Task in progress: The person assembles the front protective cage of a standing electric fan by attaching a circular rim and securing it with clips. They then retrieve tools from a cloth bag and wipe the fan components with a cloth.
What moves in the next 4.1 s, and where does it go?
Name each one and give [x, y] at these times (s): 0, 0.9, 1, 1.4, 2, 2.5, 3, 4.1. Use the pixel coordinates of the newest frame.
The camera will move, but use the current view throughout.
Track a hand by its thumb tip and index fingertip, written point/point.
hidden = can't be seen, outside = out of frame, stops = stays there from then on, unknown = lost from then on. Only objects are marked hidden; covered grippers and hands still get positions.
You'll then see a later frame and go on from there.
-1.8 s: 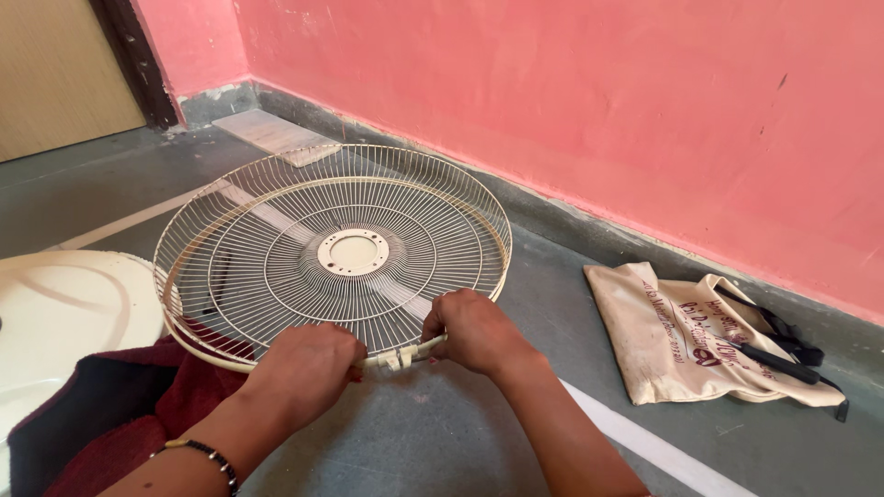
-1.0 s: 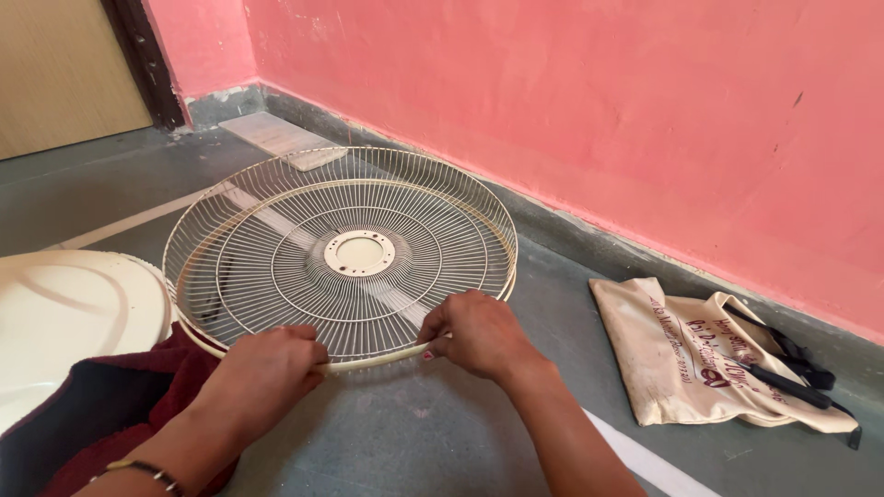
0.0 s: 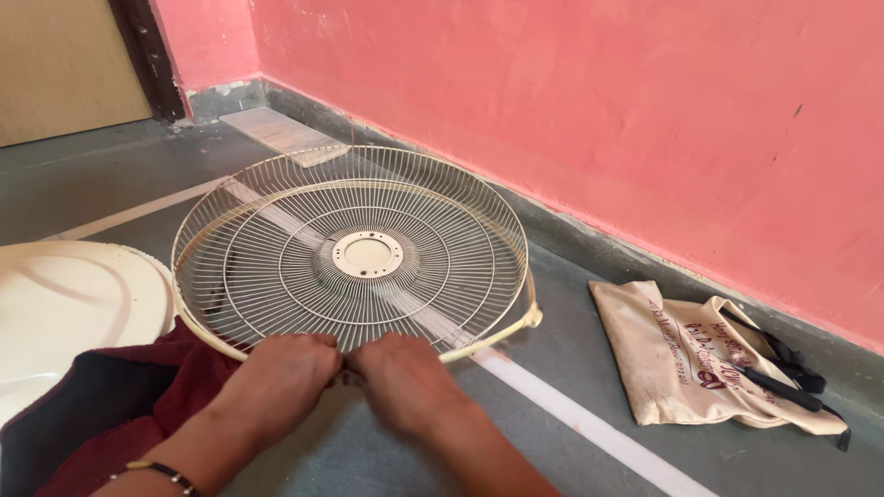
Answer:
round wire fan grille: [362, 253] [360, 245] [362, 246] [366, 259] [366, 265] [346, 267] stops
cream plastic rim ring: [354, 276] [353, 267] [355, 267] [362, 286] [335, 297] stops
cream printed cloth bag: [702, 359] [702, 359] [702, 359] [702, 359] [702, 359] [702, 359] [683, 349] [700, 457]
left hand: [321, 373]/[326, 372] [267, 358]/[293, 347] [245, 355]/[267, 347] [292, 389]/[305, 386] [279, 402]/[312, 342] [573, 344]/[578, 308] [629, 370]/[587, 379] [545, 305]/[547, 323]
right hand: [353, 383]/[349, 370] [328, 371]/[337, 369] [325, 372]/[333, 370] [325, 401]/[335, 397] [342, 400]/[350, 355] [648, 340]/[636, 324] [704, 377]/[711, 355] [566, 392]/[563, 313]

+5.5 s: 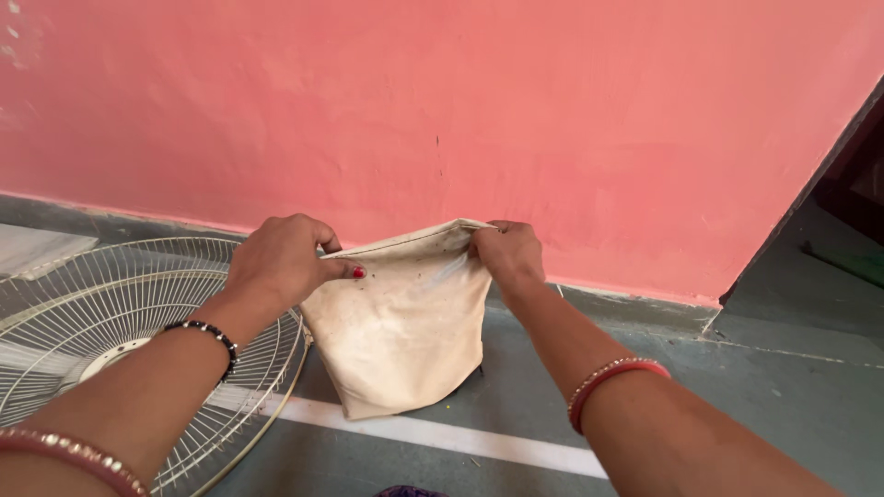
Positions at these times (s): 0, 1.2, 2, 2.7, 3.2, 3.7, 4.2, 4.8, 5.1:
cream printed cloth bag: [401, 320] [381, 313] [359, 301] [376, 311] [364, 358] [281, 373] stops
left hand: [361, 278]/[331, 271] [329, 235]/[310, 241] [301, 193]/[316, 202] [325, 193]/[335, 207] [294, 240]/[297, 261] outside unknown
right hand: [481, 245]/[475, 252] [449, 211]/[483, 172] [381, 320]/[404, 312] [414, 298]/[418, 288] [392, 342]/[399, 333] [7, 367]/[39, 310] unknown

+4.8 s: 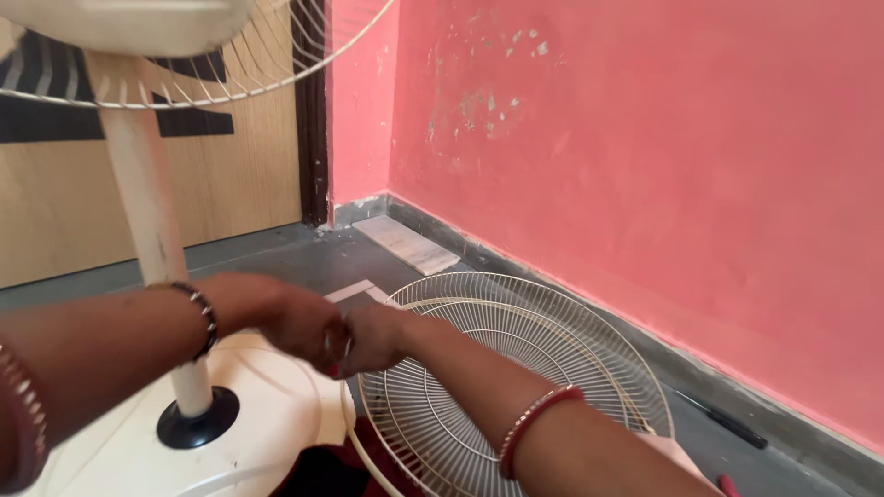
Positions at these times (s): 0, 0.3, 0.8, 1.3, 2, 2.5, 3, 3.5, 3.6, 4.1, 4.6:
cream printed cloth bag: [670, 460] [670, 460] [670, 460] [670, 460] outside outside [695, 426] [649, 433] [631, 440] [555, 488] [536, 477]
left hand: [331, 376]/[335, 366] [334, 362]/[337, 336] [388, 338]/[390, 325] [508, 375]/[503, 349] outside/[629, 470] [703, 472]/[697, 470] [751, 458]/[794, 416] outside outside outside outside
right hand: [334, 381]/[338, 358] [322, 343]/[327, 336] [387, 337]/[392, 325] [531, 366]/[512, 343] outside outside [765, 460]/[753, 459] outside/[744, 476] outside/[738, 480] outside/[660, 482] outside

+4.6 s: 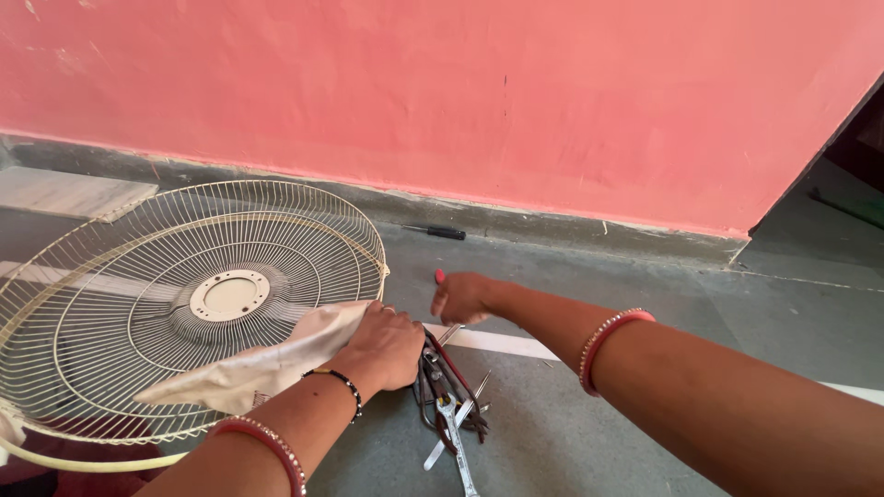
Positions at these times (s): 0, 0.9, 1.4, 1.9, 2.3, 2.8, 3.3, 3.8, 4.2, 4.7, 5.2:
cream printed cloth bag: [283, 364] [283, 362] [287, 357] [285, 362] [283, 365] [278, 366] [269, 369] [254, 376] [250, 371] [255, 372] [267, 357]
bunch of pliers and hand tools: [449, 395] [449, 395] [449, 395] [449, 395] [449, 395] [454, 391] [466, 396] [489, 396] [525, 390] [509, 382] [509, 382]
large silver wrench: [457, 446] [457, 446] [457, 446] [457, 446] [457, 446] [457, 446] [500, 444] [567, 447] stops
red-handled chain tool: [442, 279] [468, 287] stops
small silver metal tool: hidden hidden hidden hidden hidden hidden hidden hidden [423, 378] [423, 378] [423, 359]
left hand: [406, 361]/[405, 345] [391, 363]/[415, 357] [387, 362]/[416, 363] [385, 369]/[408, 370] [403, 355]/[403, 342] [401, 358]/[406, 345] [408, 356]/[412, 343] [394, 335]/[392, 334] [398, 343]/[391, 337] [404, 348]/[402, 349] [407, 329]/[410, 324]
right hand: [439, 324]/[436, 314] [465, 363]/[432, 346] [461, 351]/[434, 342] [450, 350]/[432, 336] [454, 343]/[456, 339] [421, 368]/[442, 349] [435, 395]/[445, 368] [453, 403]/[440, 372] [498, 395]/[501, 379] [472, 352]/[475, 323] [427, 360]/[426, 359]

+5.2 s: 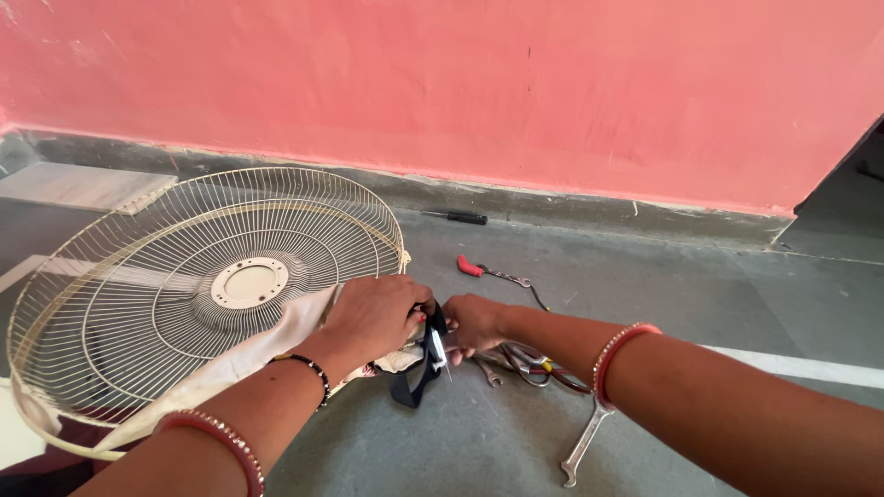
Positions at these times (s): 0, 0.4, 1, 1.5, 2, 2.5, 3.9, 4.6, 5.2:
cream printed cloth bag: [283, 345] [295, 331] [272, 406] [278, 405] [239, 437] [219, 469] [254, 495] [271, 478] [368, 447]
green-handled screwdriver: hidden hidden hidden hidden hidden hidden hidden [294, 352] [281, 258]
small silver metal tool: [438, 349] [435, 329] hidden hidden hidden hidden hidden hidden hidden
left hand: [420, 318]/[423, 313] [399, 335]/[414, 306] [342, 367]/[349, 289] [348, 357]/[286, 273] [250, 399]/[224, 332] [214, 451]/[196, 387] [265, 455]/[247, 431] [260, 422]/[258, 409] [248, 198]/[253, 210]
right hand: [442, 349]/[441, 348] [437, 325]/[436, 331] [397, 215]/[416, 265] [357, 78]/[376, 169] [238, 199]/[291, 160] [170, 402]/[146, 342] [318, 373]/[263, 337] [300, 343]/[265, 332] [245, 307]/[255, 302]

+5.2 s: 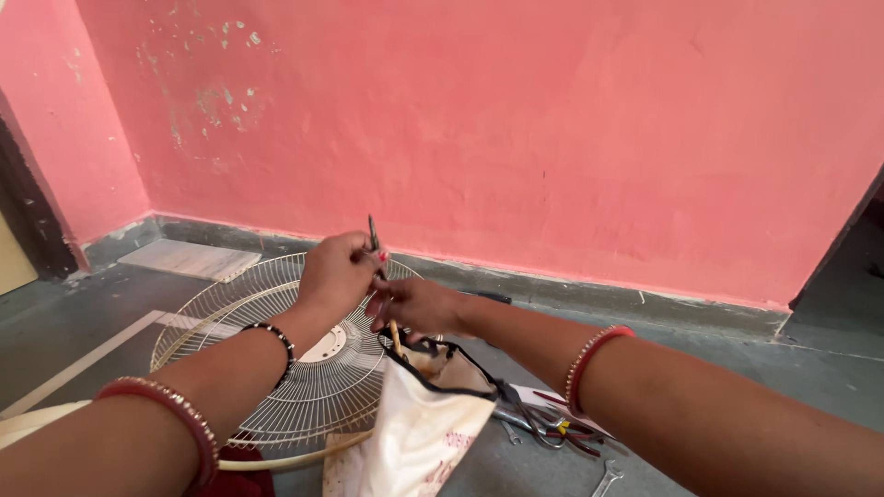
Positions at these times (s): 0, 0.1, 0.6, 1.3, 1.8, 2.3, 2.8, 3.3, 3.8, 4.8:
cream printed cloth bag: [421, 428] [432, 430] [464, 446] [464, 446] [471, 446] [463, 440] [437, 383] [404, 296] [370, 306] [303, 420]
green-handled screwdriver: [385, 293] [399, 286] [528, 321] [508, 364] [501, 368] [539, 403] stops
left hand: [383, 258]/[382, 264] [394, 250]/[393, 248] [453, 320]/[441, 303] [468, 380]/[463, 364] [452, 417]/[442, 396] [464, 407]/[449, 379] [399, 351]/[388, 322] [344, 282]/[325, 242] [280, 284]/[274, 262] [267, 407]/[280, 394]
right hand: [376, 313]/[374, 314] [388, 283]/[382, 297] [492, 315]/[492, 317] [514, 370]/[505, 368] [496, 369]/[489, 356] [476, 394]/[466, 385] [514, 341]/[502, 316] [436, 220]/[430, 224] [452, 262]/[451, 262] [385, 380]/[384, 380]

